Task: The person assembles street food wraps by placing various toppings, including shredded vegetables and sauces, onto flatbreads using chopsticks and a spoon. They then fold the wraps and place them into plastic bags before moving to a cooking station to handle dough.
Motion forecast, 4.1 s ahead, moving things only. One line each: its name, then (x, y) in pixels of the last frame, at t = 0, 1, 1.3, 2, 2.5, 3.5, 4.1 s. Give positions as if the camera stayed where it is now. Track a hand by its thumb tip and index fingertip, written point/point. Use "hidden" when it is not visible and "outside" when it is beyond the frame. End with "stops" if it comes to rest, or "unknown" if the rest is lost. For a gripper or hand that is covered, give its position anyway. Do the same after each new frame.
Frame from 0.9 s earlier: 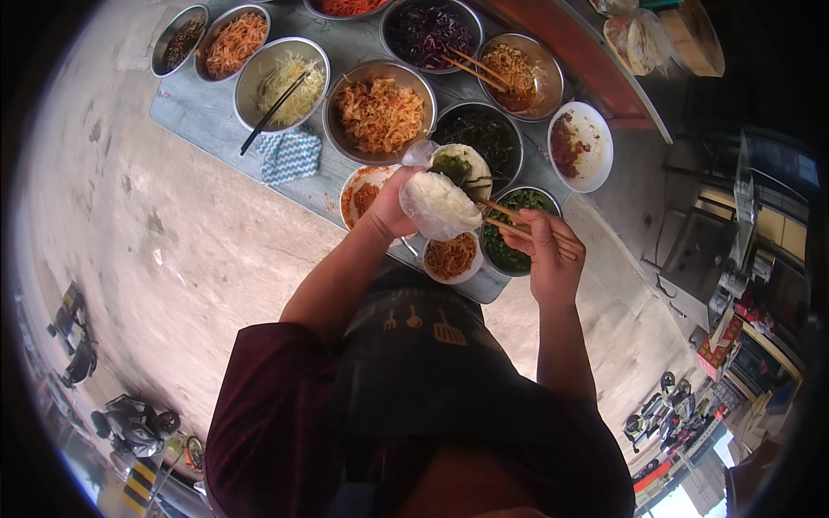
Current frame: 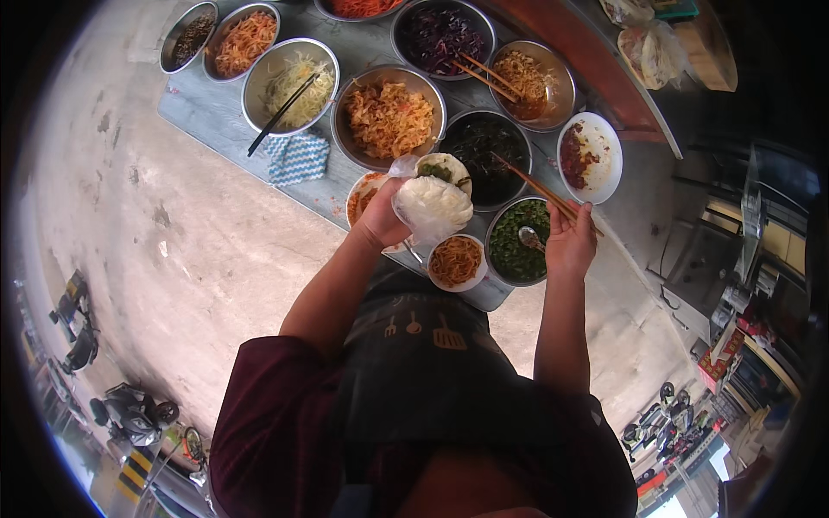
split flatbread in a clear plastic bag: (433, 197) (450, 202) (453, 207) (452, 195) (447, 197) (475, 147) (442, 209)
pair of wooden chopsticks: (547, 193) (557, 114) (562, 111) (589, 111) (584, 107) (676, 126) (550, 263)
clump of seasoned enoki mushrooms: hidden hidden hidden (532, 78) (527, 67) (614, 50) (433, 158)
left hand: (406, 175)/(439, 177) (418, 176)/(448, 179) (422, 182)/(453, 187) (417, 173)/(450, 171) (413, 175)/(446, 173) (442, 120)/(480, 125) (370, 206)/(449, 173)
right hand: (592, 207)/(573, 203) (581, 107)/(567, 104) (591, 113)/(573, 111) (613, 111)/(596, 109) (617, 120)/(596, 114) (715, 173)/(695, 155) (577, 262)/(553, 246)

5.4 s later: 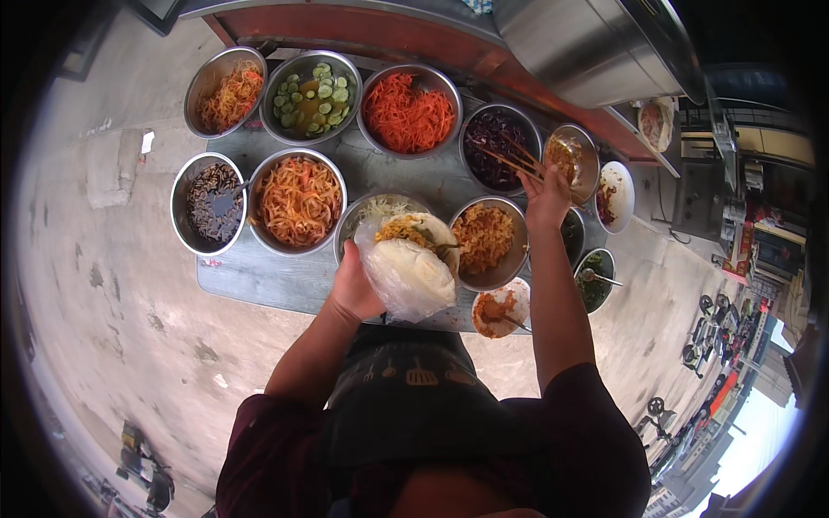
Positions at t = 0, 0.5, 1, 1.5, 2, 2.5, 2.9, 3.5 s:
split flatbread in a clear plastic bag: (412, 263) (435, 254) (462, 184) (470, 186) (369, 201) (363, 225) (372, 222) (378, 202)
pair of wooden chopsticks: (523, 164) (523, 171) (556, 181) (537, 227) (504, 144) (488, 135) (480, 130) (490, 128)
clump of seasoned enoki mushrooms: (400, 233) (423, 224) (453, 153) (460, 155) (346, 175) (343, 199) (353, 194) (360, 173)
pinch of shredded purple cabbage: hidden hidden (514, 153) (484, 165) (377, 174) (370, 198) (382, 196) (384, 177)
left hand: (349, 241)/(414, 233) (395, 230)/(433, 225) (437, 166)/(465, 163) (433, 163)/(474, 165) (316, 203)/(362, 174) (300, 216)/(359, 190) (325, 205)/(364, 189) (339, 192)/(371, 177)
right hand: (554, 165)/(543, 160) (546, 168)/(529, 166) (595, 196)/(574, 188) (575, 228)/(553, 222) (542, 138)/(521, 134) (522, 124)/(502, 131) (516, 121)/(498, 122) (534, 126)/(510, 129)

